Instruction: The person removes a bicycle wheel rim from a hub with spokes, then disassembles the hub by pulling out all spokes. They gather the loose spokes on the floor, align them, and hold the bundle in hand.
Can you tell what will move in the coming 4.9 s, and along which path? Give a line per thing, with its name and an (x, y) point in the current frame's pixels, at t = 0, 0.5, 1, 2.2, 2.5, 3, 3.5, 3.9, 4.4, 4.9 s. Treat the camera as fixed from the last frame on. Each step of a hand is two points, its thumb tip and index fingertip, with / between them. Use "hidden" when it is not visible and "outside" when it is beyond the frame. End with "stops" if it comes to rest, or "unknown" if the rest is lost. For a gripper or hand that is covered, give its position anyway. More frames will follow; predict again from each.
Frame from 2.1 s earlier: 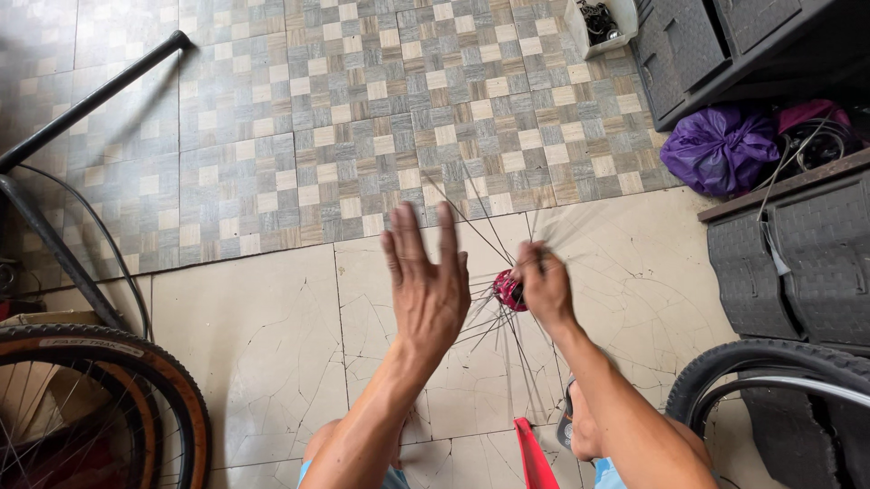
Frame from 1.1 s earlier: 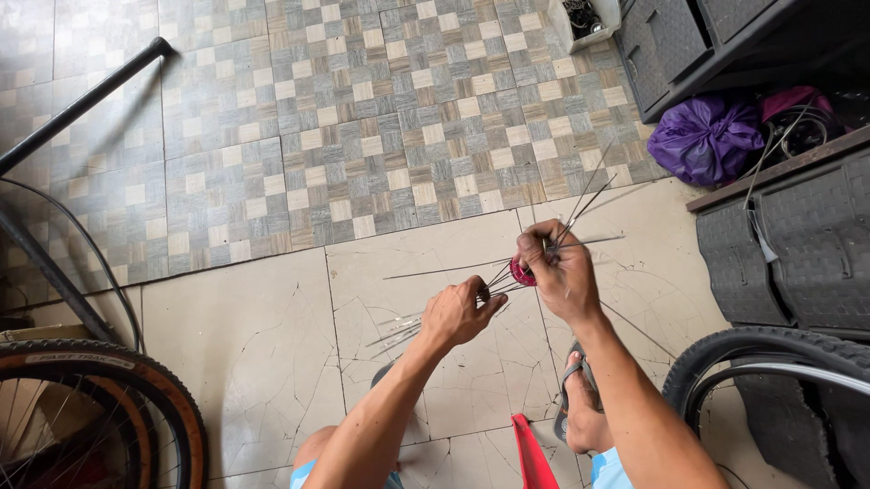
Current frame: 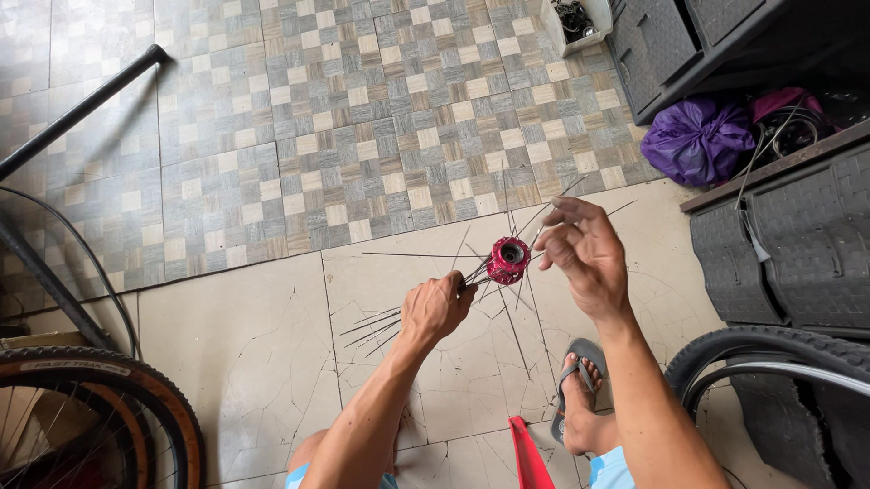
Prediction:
red bicycle hub with spokes: (508, 261) (510, 258) (511, 261) (520, 263) (523, 265) (507, 240) (474, 217) (490, 236) (507, 259) (505, 265)
left hand: (474, 287)/(457, 294) (471, 285)/(458, 288) (474, 285)/(456, 291) (480, 287)/(466, 287) (482, 288)/(466, 290) (463, 269)/(449, 273) (436, 250)/(420, 258) (450, 263)/(432, 274) (464, 275)/(447, 277) (464, 279)/(445, 281)
right hand: (544, 244)/(553, 206) (542, 235)/(544, 227) (545, 228)/(553, 211) (547, 250)/(544, 237) (541, 248)/(542, 240) (579, 255)/(575, 236) (549, 305)/(539, 286) (524, 263)/(522, 251) (507, 266)/(510, 245) (520, 261)/(526, 255)

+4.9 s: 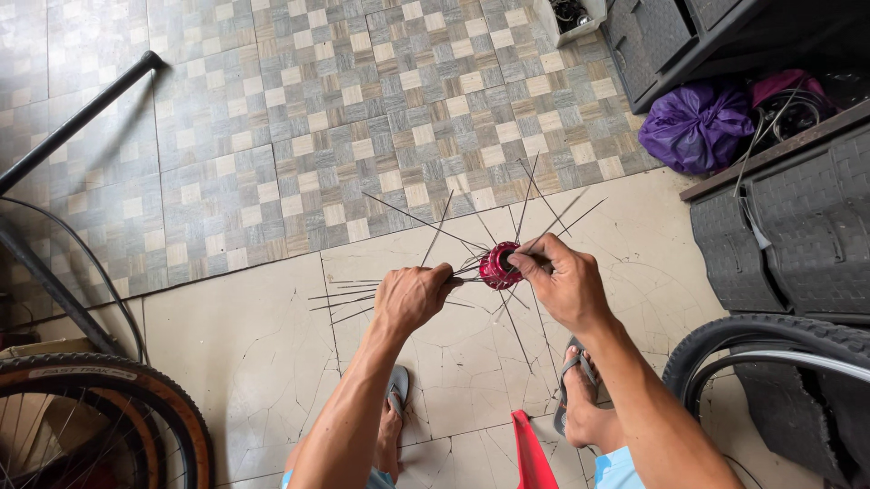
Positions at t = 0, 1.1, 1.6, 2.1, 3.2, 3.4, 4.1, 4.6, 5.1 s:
red bicycle hub with spokes: (500, 265) (496, 240) (508, 259) (505, 226) (494, 229) stops
left hand: (459, 280)/(441, 283) (460, 270)/(444, 278) (469, 280)/(454, 285) (471, 265)/(460, 283) (459, 266)/(445, 279) (462, 264)/(449, 284) (462, 263)/(455, 289) (463, 261)/(455, 289) (459, 265)/(448, 292)
right hand: (513, 261)/(519, 255) (564, 233)/(567, 227) (506, 260)/(513, 243) (496, 271)/(509, 273) (501, 279)/(502, 272) (489, 269)/(500, 260) (507, 262)/(512, 258) (498, 276)/(504, 273) (492, 284)/(502, 278)

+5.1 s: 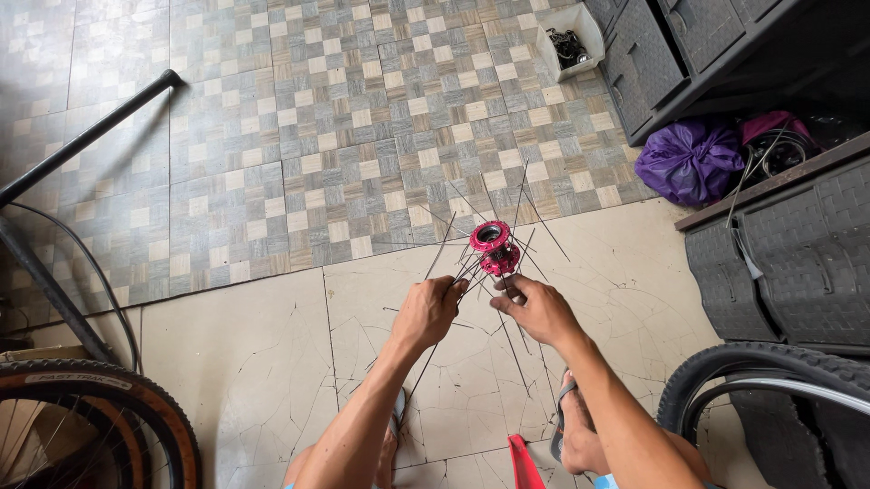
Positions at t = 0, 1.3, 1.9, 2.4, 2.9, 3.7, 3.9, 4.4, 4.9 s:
red bicycle hub with spokes: (495, 249) (491, 249) (489, 249) (489, 249) (493, 251) (506, 256) (510, 260) (525, 287) (503, 301)
left hand: (462, 280)/(450, 306) (458, 280)/(447, 301) (457, 280)/(445, 301) (458, 279)/(444, 300) (460, 282)/(445, 301) (462, 289)/(452, 300) (466, 292)/(456, 302) (479, 309)/(478, 307) (495, 328)/(479, 301)
right hand: (492, 300)/(503, 294) (495, 300)/(490, 290) (493, 297)/(493, 294) (499, 298)/(492, 293) (487, 297)/(490, 292) (537, 285)/(527, 278) (535, 277)/(523, 257) (539, 268)/(562, 280) (528, 277)/(519, 287)

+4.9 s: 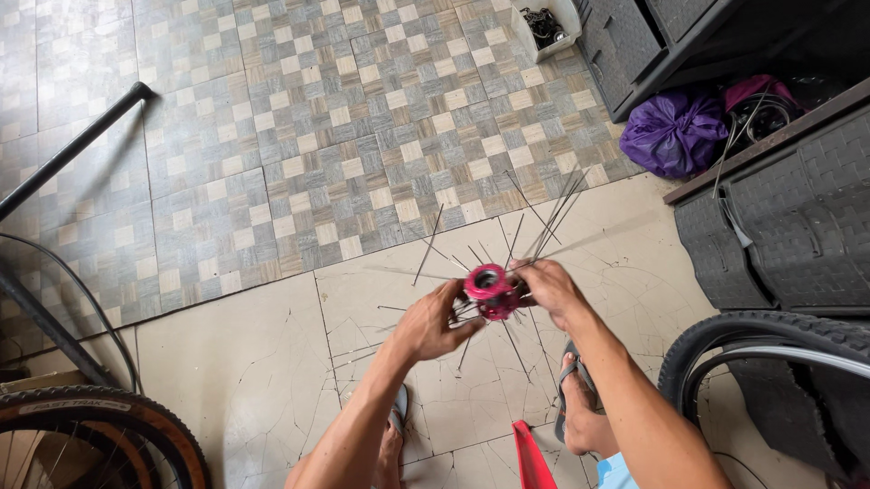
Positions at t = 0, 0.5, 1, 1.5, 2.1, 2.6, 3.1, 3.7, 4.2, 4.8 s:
red bicycle hub with spokes: (491, 291) (460, 284) (460, 279) (455, 274) (477, 301) (451, 262) (437, 266) (450, 280) (448, 287) (451, 272)
left hand: (483, 320)/(466, 293) (469, 289)/(447, 269) (462, 297)/(448, 263) (448, 290)/(447, 251) (457, 291)/(470, 262) (458, 275)/(419, 249) (448, 274)/(435, 256) (455, 289)/(451, 267) (451, 294)/(449, 275) (449, 271)/(449, 260)
right hand: (515, 265)/(507, 276) (539, 248)/(539, 261) (498, 263)/(486, 256) (520, 269)/(511, 223) (490, 270)/(480, 271) (509, 253)/(494, 260) (490, 301)/(486, 287) (483, 293)/(484, 258) (477, 298)/(479, 274) (525, 244)/(510, 219)

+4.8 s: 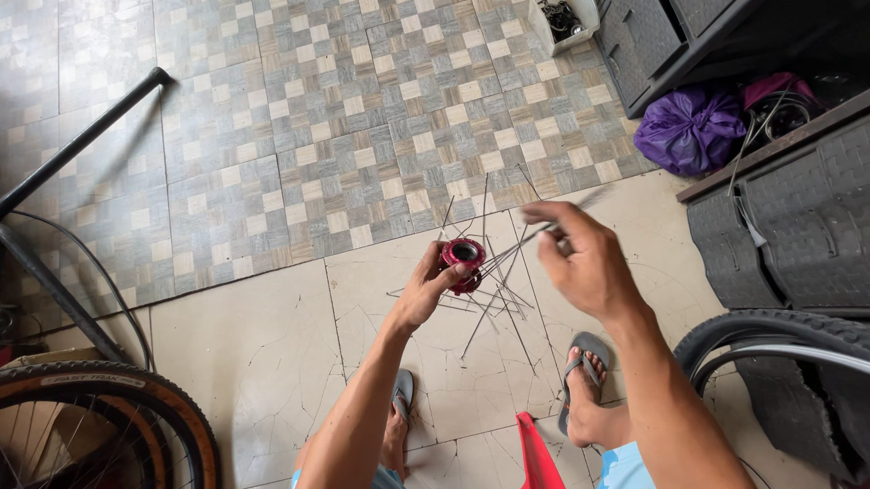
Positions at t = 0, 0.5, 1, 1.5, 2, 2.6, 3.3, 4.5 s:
left hand: (459, 264)/(459, 253) (406, 244)/(457, 245) (435, 243)/(461, 252) (446, 250)/(459, 252) (445, 251)/(446, 254) (444, 253)/(444, 259) (446, 244)/(445, 246) (407, 231)/(429, 244)
right hand: (537, 237)/(523, 212) (495, 246)/(522, 176) (456, 284)/(455, 261) (433, 273)/(449, 264) (455, 281)/(468, 278) (450, 261)/(470, 263) (480, 269)/(494, 231) (490, 255)/(494, 248)

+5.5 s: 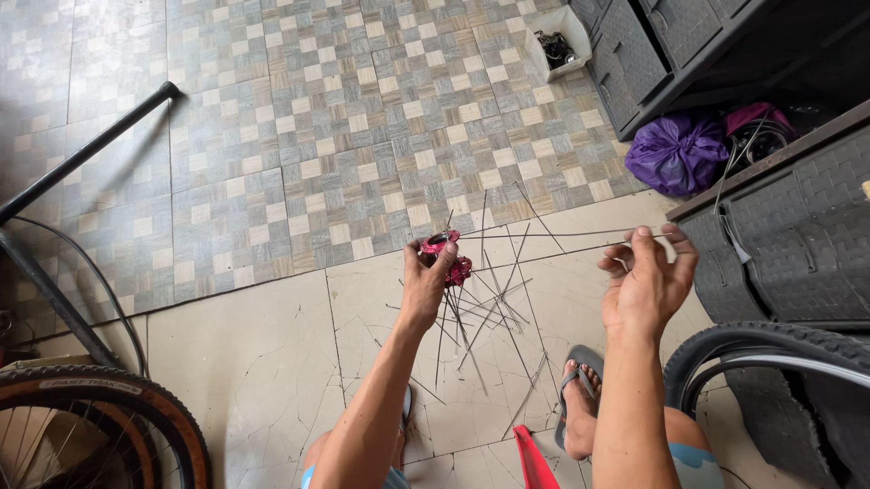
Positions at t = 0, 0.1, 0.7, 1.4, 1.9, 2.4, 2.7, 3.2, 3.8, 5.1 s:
red bicycle hub with spokes: (446, 258) (450, 251) (451, 243) (450, 241) (508, 296) (496, 290) (489, 291) (499, 282) (487, 267) (499, 286)
left hand: (453, 245)/(439, 239) (454, 244)/(441, 232) (455, 257)/(438, 222) (464, 264)/(437, 224) (514, 317)/(487, 254) (496, 285)/(474, 235) (496, 288)/(477, 238) (511, 312)/(478, 236) (503, 299)/(479, 246) (496, 283)/(490, 261)
right hand: (643, 230)/(656, 225) (641, 215)/(648, 209) (441, 224)/(441, 212) (506, 284)/(471, 304) (522, 244)/(528, 215) (509, 236)/(527, 220) (534, 211)/(524, 215) (567, 195)/(543, 212) (545, 254)/(548, 157) (509, 224)/(508, 197)

